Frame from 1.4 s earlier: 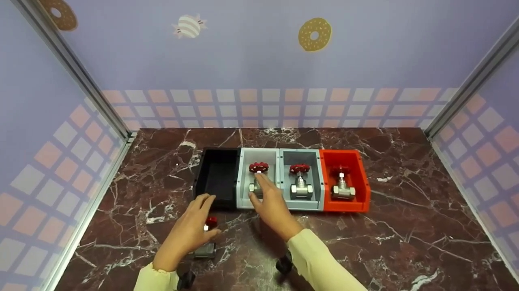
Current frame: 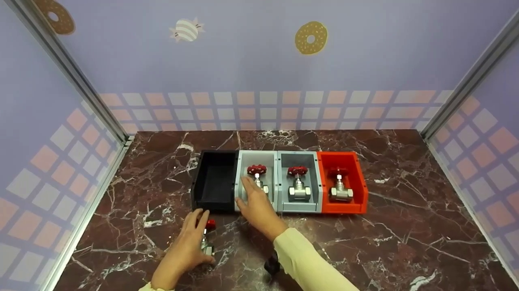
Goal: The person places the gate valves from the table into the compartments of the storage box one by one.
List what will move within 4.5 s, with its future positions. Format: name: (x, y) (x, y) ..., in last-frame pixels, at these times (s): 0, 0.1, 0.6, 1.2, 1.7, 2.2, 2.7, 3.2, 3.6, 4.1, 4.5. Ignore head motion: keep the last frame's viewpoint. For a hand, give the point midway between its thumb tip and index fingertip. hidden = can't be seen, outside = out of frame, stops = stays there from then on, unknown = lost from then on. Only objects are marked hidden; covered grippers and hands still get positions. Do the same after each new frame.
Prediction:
metal gate valve with red handwheel: (204, 241) (204, 241) (204, 241) (204, 241) (205, 240) (205, 240) (205, 240) (203, 235) (203, 227) (205, 215) (206, 208)
left hand: (209, 231) (211, 232) (212, 234) (212, 235) (210, 235) (209, 235) (208, 235) (206, 230) (206, 222) (208, 210) (210, 203)

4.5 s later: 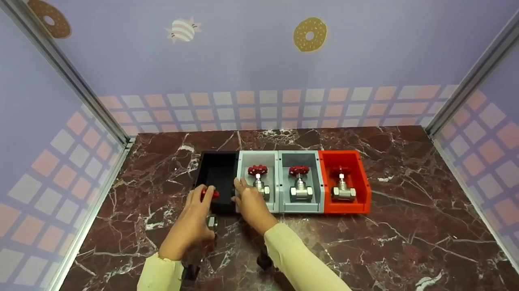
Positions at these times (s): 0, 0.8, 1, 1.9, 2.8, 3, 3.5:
metal gate valve with red handwheel: (207, 210) (211, 199) (212, 195) (216, 184) (220, 178) stops
left hand: (210, 205) (213, 194) (213, 191) (219, 179) (223, 174) stops

